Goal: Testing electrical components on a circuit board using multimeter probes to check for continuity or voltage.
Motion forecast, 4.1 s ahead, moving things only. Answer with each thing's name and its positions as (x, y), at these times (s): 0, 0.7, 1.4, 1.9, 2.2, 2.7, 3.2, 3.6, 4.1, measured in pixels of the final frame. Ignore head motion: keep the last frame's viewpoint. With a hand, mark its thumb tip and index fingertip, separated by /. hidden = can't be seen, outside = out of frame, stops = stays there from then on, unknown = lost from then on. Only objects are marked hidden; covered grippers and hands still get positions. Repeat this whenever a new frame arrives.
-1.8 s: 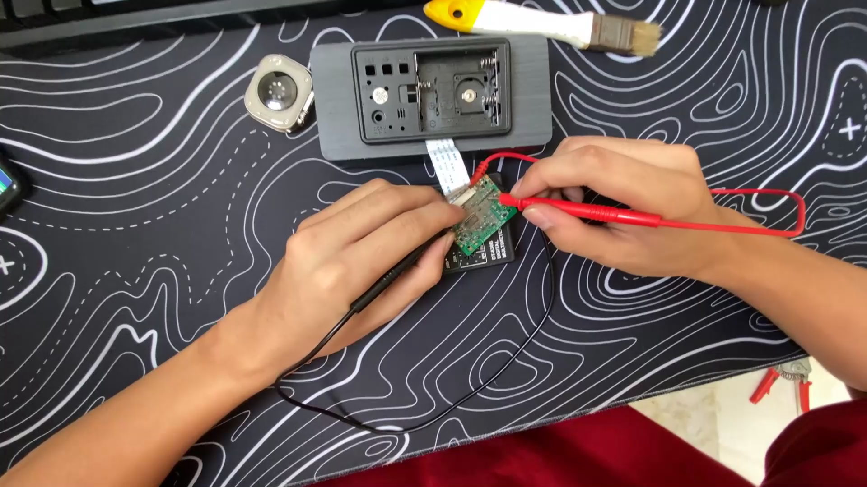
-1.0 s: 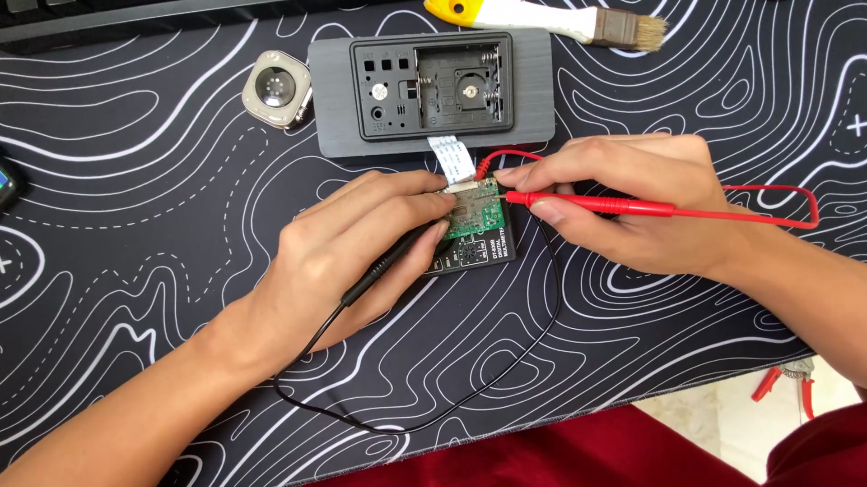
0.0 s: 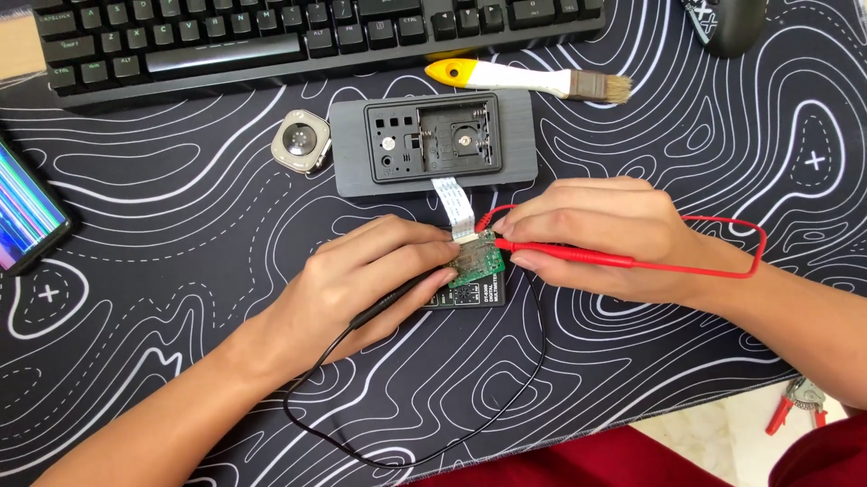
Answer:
left hand: (446, 277)/(456, 252) (458, 270)/(468, 239) (458, 266)/(471, 243) (451, 268)/(460, 247) (448, 269)/(454, 249) (451, 282)/(463, 247) (465, 270)/(472, 242) (458, 269)/(471, 243) (451, 269)/(466, 246)

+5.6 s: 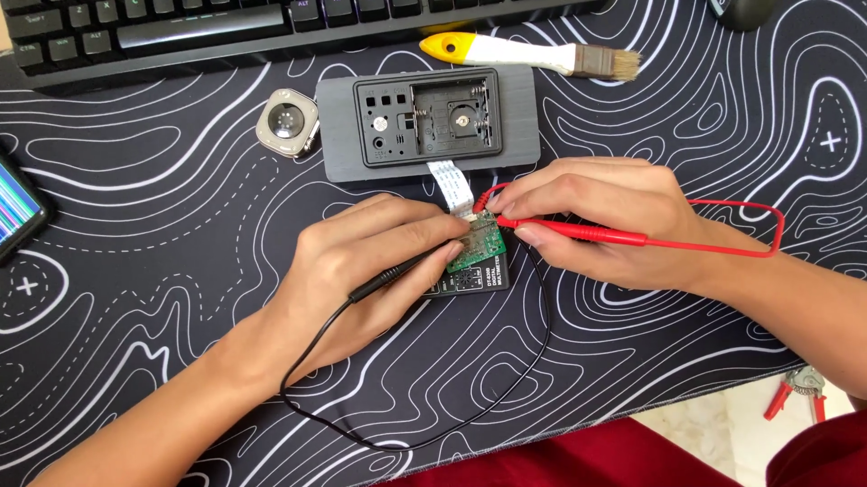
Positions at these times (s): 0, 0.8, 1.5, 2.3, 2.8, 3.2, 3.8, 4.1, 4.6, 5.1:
left hand: (460, 253)/(472, 228) (444, 261)/(443, 239) (443, 270)/(452, 242) (446, 257)/(453, 233) (451, 248)/(464, 223) (449, 253)/(447, 238) (456, 259)/(466, 222) (454, 250)/(469, 218) (448, 253)/(461, 222) (444, 258)/(454, 239)

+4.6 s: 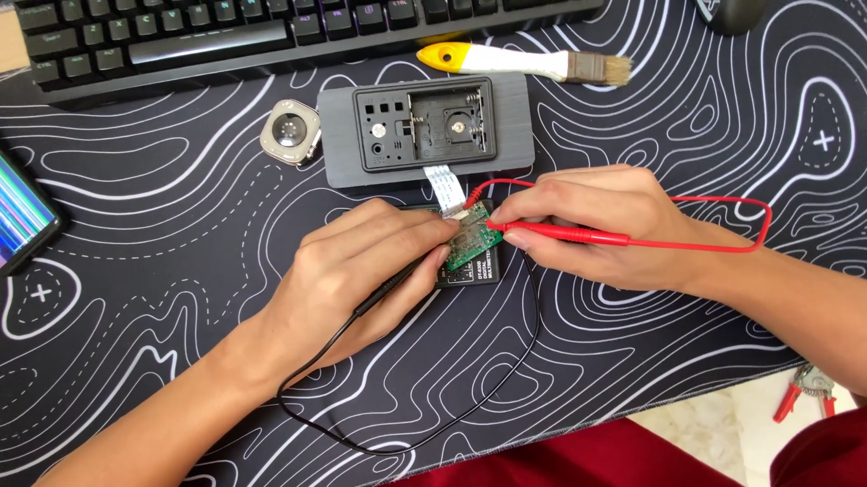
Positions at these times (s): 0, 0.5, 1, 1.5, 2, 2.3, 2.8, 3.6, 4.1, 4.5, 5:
red multimeter probe: (558, 233) (558, 230) (559, 227) (558, 228) (562, 227) (559, 225) (561, 220) (561, 204) stops
left hand: (446, 257)/(458, 226) (441, 262)/(450, 243) (447, 253)/(463, 223) (443, 257)/(455, 232) (444, 255)/(457, 224) (447, 252)/(462, 218) (445, 248)/(457, 219) (443, 253)/(446, 243) (445, 253)/(447, 237) (446, 250)/(449, 234) (437, 251)/(443, 239)
right hand: (510, 241)/(496, 220) (511, 237)/(496, 215) (511, 232)/(497, 213) (514, 234)/(498, 213) (515, 233)/(498, 212) (515, 229)/(499, 214) (518, 231)/(503, 194) (518, 224)/(514, 209) (526, 213)/(515, 202) stops

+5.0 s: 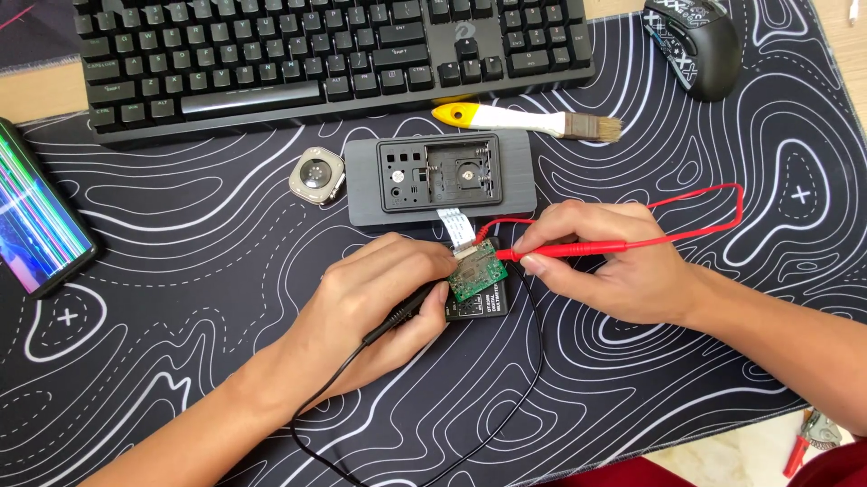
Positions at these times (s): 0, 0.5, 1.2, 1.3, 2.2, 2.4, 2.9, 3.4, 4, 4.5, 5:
red multimeter probe: (562, 249) (558, 255) (565, 250) (566, 248) (551, 225) (554, 220) (555, 215) (560, 213) (554, 233) (556, 232) (559, 225)
left hand: (449, 288)/(454, 276) (455, 289)/(463, 272) (452, 292)/(461, 275) (454, 292)/(462, 272) (453, 290)/(461, 274) (453, 290)/(461, 276) (451, 290)/(460, 274) (454, 292)/(462, 275) (451, 292)/(456, 278) (457, 289)/(468, 264) (452, 289)/(458, 278)
right hand: (529, 260)/(520, 246) (525, 266)/(518, 249) (527, 259)/(521, 244) (528, 258)/(523, 243) (521, 239)/(509, 233) (522, 236)/(511, 233) (528, 231)/(516, 231) (527, 230)/(518, 232) (522, 248)/(512, 237) (521, 248)/(511, 237) (524, 239)/(517, 230)

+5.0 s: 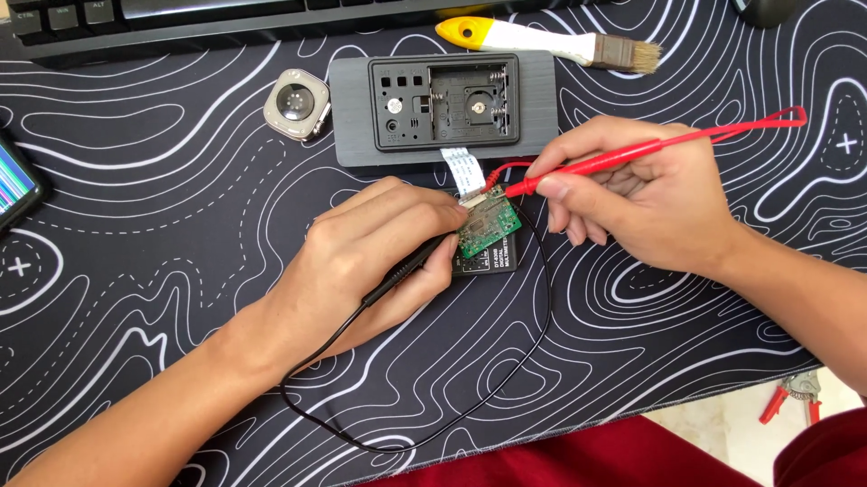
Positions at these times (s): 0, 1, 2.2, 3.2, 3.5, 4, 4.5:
red multimeter probe: (584, 166) (584, 175) (583, 175) (582, 173) (582, 174) (581, 178) (575, 187)
black multimeter probe: (405, 269) (417, 268) (393, 268) (388, 260) (394, 258) (401, 260) (403, 260)
left hand: (458, 239)/(466, 226) (466, 237)/(478, 211) (453, 244)/(453, 237) (444, 249)/(454, 229) (453, 246)/(474, 215) (454, 237)/(469, 205) (452, 237)/(471, 205)
right hand: (541, 183)/(533, 173) (542, 191)/(536, 172) (540, 192)/(534, 176) (541, 189)/(534, 174) (543, 192)/(533, 171) (541, 193)/(532, 174) (538, 205)/(524, 180)

